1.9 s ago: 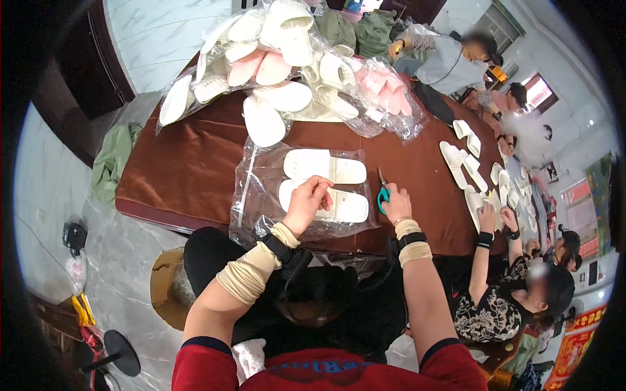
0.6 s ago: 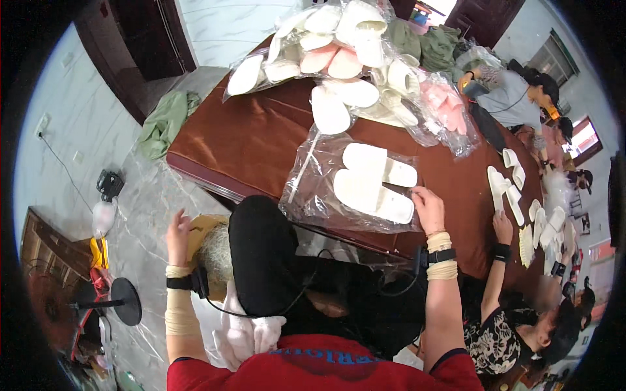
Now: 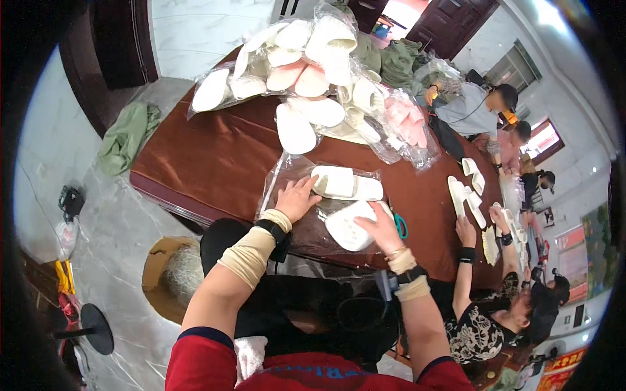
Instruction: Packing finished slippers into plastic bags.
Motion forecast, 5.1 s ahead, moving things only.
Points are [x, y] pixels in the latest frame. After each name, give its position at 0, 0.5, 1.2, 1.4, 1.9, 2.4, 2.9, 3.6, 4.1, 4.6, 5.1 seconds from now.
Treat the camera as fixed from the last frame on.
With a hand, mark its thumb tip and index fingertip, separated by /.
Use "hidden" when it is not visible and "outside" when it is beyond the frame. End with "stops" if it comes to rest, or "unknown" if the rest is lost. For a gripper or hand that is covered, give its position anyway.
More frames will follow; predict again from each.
white slipper: [346, 184] [346, 184] [357, 190] [432, 187] [455, 203] stops
white slipper: [356, 225] [385, 195] [369, 205] [427, 201] hidden hidden hidden hidden hidden hidden hidden
clear plastic bag: [318, 207] [324, 210] [327, 206] [327, 206] [334, 213] [335, 206] [323, 200] [323, 200] [323, 200] hidden hidden
pair of white slippers: [306, 119] [306, 119] [306, 119] [306, 119] [306, 119] [306, 119] [307, 119] [359, 166] [330, 185] [331, 190] [333, 193]
clear plastic bag: [310, 122] [310, 122] [310, 122] [310, 122] [310, 122] [310, 122] [310, 124] [362, 169] [336, 190] [338, 196] [339, 200]
left hand: [317, 199]/[314, 176] [314, 196]/[314, 174] [319, 175]/[315, 152] [310, 169]/[311, 154] [285, 174]/[285, 177] [301, 195]/[298, 174] [304, 194]/[299, 175] [305, 190]/[299, 169] [296, 190]/[291, 181] [302, 190]/[293, 178] [302, 190]/[294, 174]
right hand: [356, 220]/[363, 204] [395, 213]/[388, 212] [386, 214]/[380, 207] [437, 206]/[436, 191] [374, 217]/[382, 204] [382, 205]/[386, 200] [329, 117]/[322, 127] [348, 167]/[348, 163] [360, 205]/[357, 201] [380, 198]/[376, 201] [393, 201]/[391, 198]

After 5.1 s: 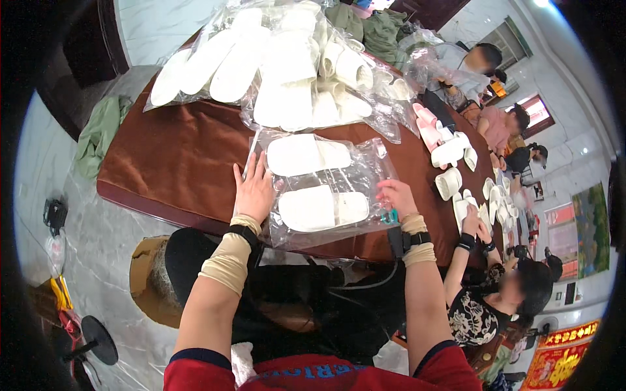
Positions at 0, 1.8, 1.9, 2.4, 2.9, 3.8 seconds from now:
pair of white slippers: [316, 182] [321, 188] [318, 188] [322, 183] [322, 190] [423, 152]
clear plastic bag: [323, 188] [322, 193] [317, 193] [314, 190] [316, 191] [326, 201]
left hand: [280, 181]/[270, 163] [252, 153]/[246, 144] [268, 161]/[252, 155] [269, 171]/[265, 167] [271, 170]/[266, 159] [280, 190]/[277, 167]
right hand: [385, 187]/[382, 183] [354, 202]/[352, 199] [351, 201]/[348, 195] [360, 183]/[359, 175] [355, 183]/[354, 173] [450, 188]/[450, 182]

